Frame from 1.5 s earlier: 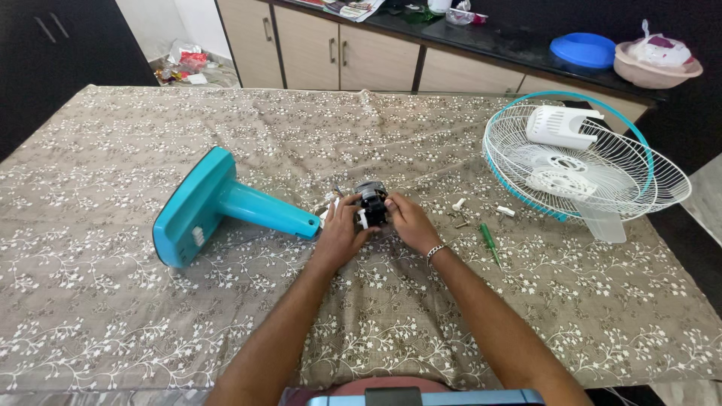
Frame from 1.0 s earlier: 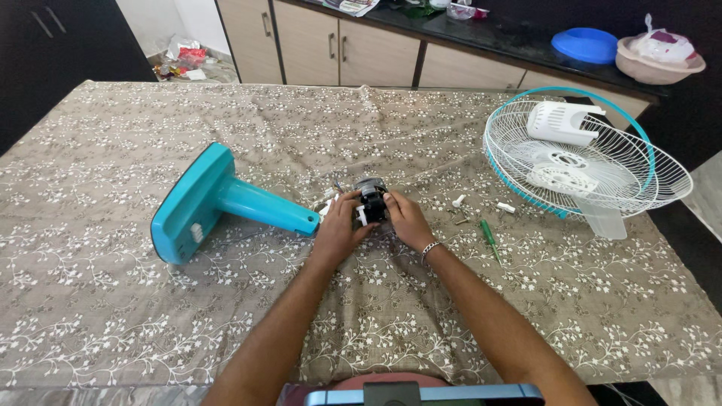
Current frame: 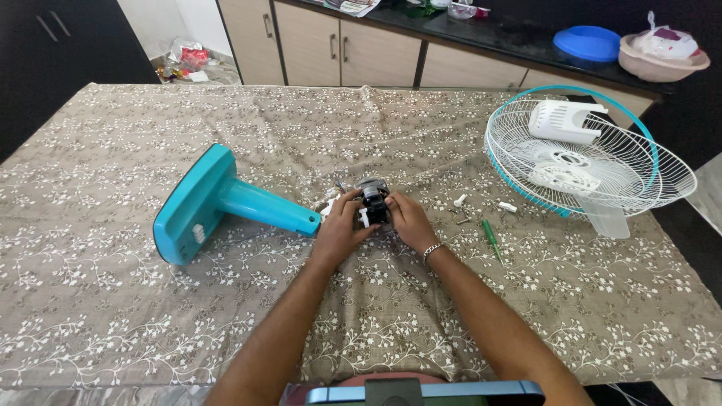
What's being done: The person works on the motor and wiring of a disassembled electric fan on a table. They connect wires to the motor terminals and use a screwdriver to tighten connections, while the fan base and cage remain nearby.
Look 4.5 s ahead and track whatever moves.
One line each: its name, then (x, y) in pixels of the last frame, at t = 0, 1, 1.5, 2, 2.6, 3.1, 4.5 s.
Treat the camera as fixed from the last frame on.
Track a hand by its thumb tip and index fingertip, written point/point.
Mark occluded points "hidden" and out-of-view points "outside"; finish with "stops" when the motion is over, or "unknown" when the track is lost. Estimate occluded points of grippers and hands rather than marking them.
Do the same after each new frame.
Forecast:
right hand: (387, 199)/(391, 206) (390, 204)/(392, 209) (393, 203)/(391, 210) (389, 209)/(390, 209) (389, 217)/(391, 216) (431, 196)/(417, 204) (401, 211)/(397, 216)

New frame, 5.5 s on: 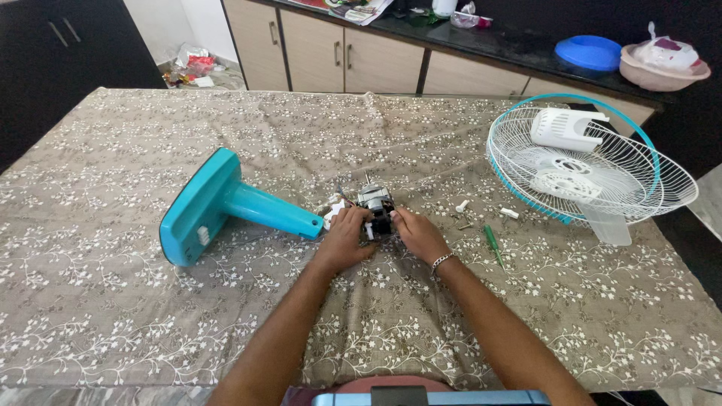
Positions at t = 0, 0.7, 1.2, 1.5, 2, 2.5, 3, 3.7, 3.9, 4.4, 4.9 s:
teal fan base with stand: (222, 205) (222, 205) (222, 205) (222, 204) (225, 205) (227, 203) (245, 204) (258, 203) (256, 205) (249, 207) (248, 207)
grey and black fan motor: (377, 210) (378, 208) (371, 211) (371, 211) (378, 212) (395, 209) (393, 219) (397, 223) (396, 221) stops
white plastic neck bracket: (334, 211) (334, 211) (334, 211) (334, 211) (342, 222) (361, 216) (364, 237) (371, 246) (369, 236) (362, 228) (363, 219)
left hand: (372, 248)/(368, 217) (374, 234)/(359, 215) (269, 222)/(267, 223) (288, 211)/(290, 213) (307, 209)/(316, 207) (304, 200)/(320, 201) (319, 202)/(334, 204) (338, 208)/(349, 210) (343, 213)/(353, 208) (340, 217)/(330, 198) (339, 217)/(331, 199)
right hand: (395, 215)/(399, 224) (396, 213)/(403, 206) (350, 215)/(372, 175) (347, 216)/(365, 181) (365, 220)/(370, 189) (386, 213)/(390, 188) (386, 229)/(386, 203) (388, 234)/(388, 210) (386, 227)/(390, 203) (379, 222)/(391, 198) (381, 216)/(394, 197)

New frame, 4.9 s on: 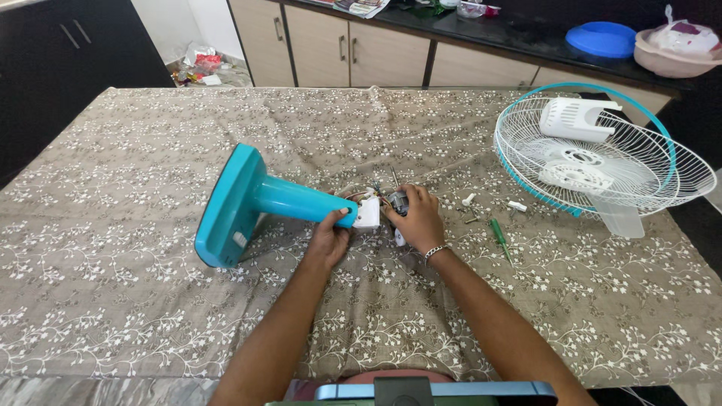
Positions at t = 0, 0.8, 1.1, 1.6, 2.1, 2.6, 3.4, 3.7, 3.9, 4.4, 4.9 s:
teal fan base with stand: (253, 202) (261, 208) (267, 206) (272, 204) (269, 199) (268, 195) (270, 191) (268, 190) (269, 190) (248, 188) (251, 188)
white plastic neck bracket: (368, 213) (370, 210) (374, 207) (380, 205) (377, 209) (373, 210) (373, 209) (372, 208) (371, 209) (361, 214) (361, 220)
left hand: (344, 211)/(336, 193) (356, 214)/(350, 204) (351, 208)/(352, 199) (358, 209)/(356, 202) (353, 216)/(350, 204) (353, 213)/(349, 205) (351, 212)/(348, 203) (350, 212)/(348, 200) (351, 212)/(348, 199) (329, 200)/(333, 200) (363, 228)/(351, 207)
right hand: (387, 210)/(399, 191) (385, 211)/(400, 190) (390, 212)/(405, 194) (397, 210)/(416, 193) (391, 214)/(414, 196) (388, 212)/(407, 193) (399, 248)/(411, 188) (411, 195)/(432, 176) (393, 207)/(414, 188) (389, 212)/(412, 190) (388, 217)/(406, 193)

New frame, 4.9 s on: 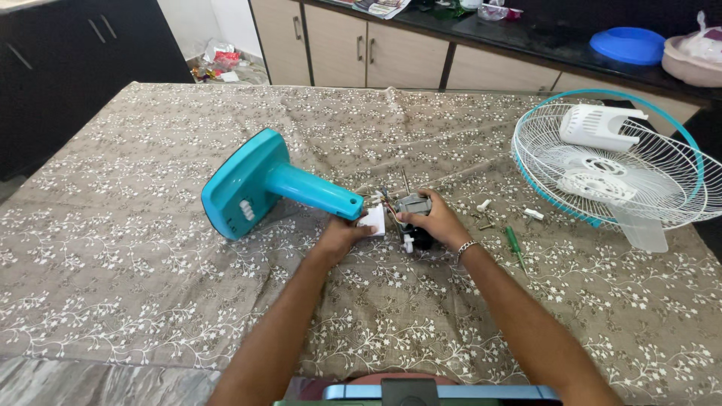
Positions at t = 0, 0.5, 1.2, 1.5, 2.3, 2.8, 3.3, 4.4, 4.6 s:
left hand: (375, 228)/(363, 207) (375, 229)/(358, 198) (372, 223)/(360, 198) (369, 217)/(365, 202) (366, 208)/(360, 198) (367, 209)/(361, 197) (373, 210)/(366, 198) (346, 200)/(356, 202) (339, 197)/(355, 200)
right hand: (400, 218)/(420, 194) (407, 214)/(418, 196) (401, 198)/(410, 198) (407, 181)/(407, 191) (412, 170)/(410, 183) (414, 179)/(412, 184) (397, 206)/(413, 185) (404, 182)/(417, 185) (401, 179)/(414, 186)

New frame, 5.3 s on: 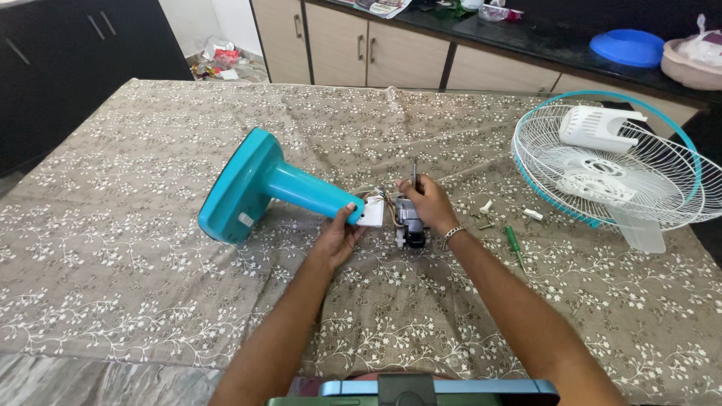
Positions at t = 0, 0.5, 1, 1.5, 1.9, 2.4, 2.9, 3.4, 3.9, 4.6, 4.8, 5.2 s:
white plastic neck bracket: (371, 212) (376, 214) (379, 211) (371, 206) (367, 217) (366, 213) (364, 221) (364, 221) (364, 221) (364, 221) (364, 221) (361, 230)
left hand: (352, 205)/(354, 201) (357, 205)/(367, 198) (362, 201)/(365, 191) (344, 191)/(349, 192) (337, 194)/(351, 200) (371, 221)/(371, 233) (376, 202)/(365, 177) (373, 185)/(369, 178) (377, 223)/(366, 184) (374, 203)/(374, 186) (376, 200)/(373, 186) (369, 213)/(368, 196)
right hand: (400, 183)/(406, 191) (407, 192)/(416, 194) (412, 192)/(418, 196) (405, 186)/(412, 194) (392, 187)/(402, 200) (395, 183)/(401, 194) (394, 182)/(408, 174) (398, 191)/(407, 182) (396, 237)/(411, 178) (393, 204)/(419, 189) (394, 206)/(420, 190) (385, 216)/(412, 186)

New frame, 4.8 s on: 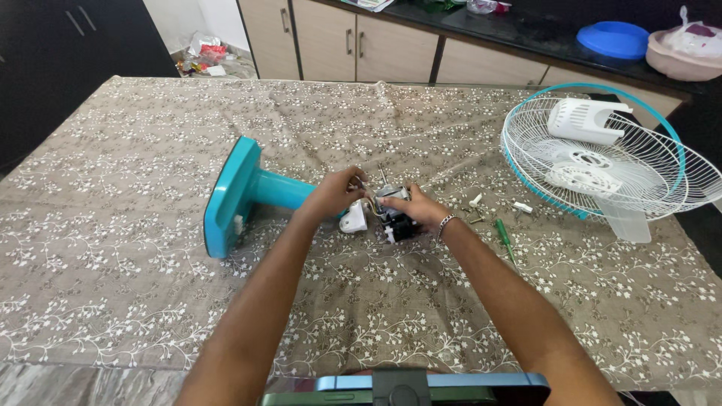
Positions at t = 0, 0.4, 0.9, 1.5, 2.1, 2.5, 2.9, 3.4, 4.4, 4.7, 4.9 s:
white plastic neck bracket: (353, 219) (352, 226) (352, 223) (351, 227) (355, 219) (351, 221) (351, 221) (354, 214) (362, 206) (358, 209) (359, 213)
left hand: (366, 196)/(362, 182) (359, 210)/(358, 192) (351, 243)/(356, 197) (354, 219)/(353, 191) (366, 239)/(357, 200) (335, 205)/(308, 203) (317, 190)/(314, 196) (315, 194)/(310, 193) (322, 196)/(330, 195) stops
right hand: (384, 202)/(410, 185) (376, 212)/(402, 182) (369, 217)/(392, 175) (375, 214)/(400, 181) (389, 196)/(404, 197) (392, 195)/(400, 200) (367, 215)/(383, 177) (384, 219)/(383, 193) (391, 219)/(393, 194) (382, 222)/(390, 195) (379, 212)/(388, 196)

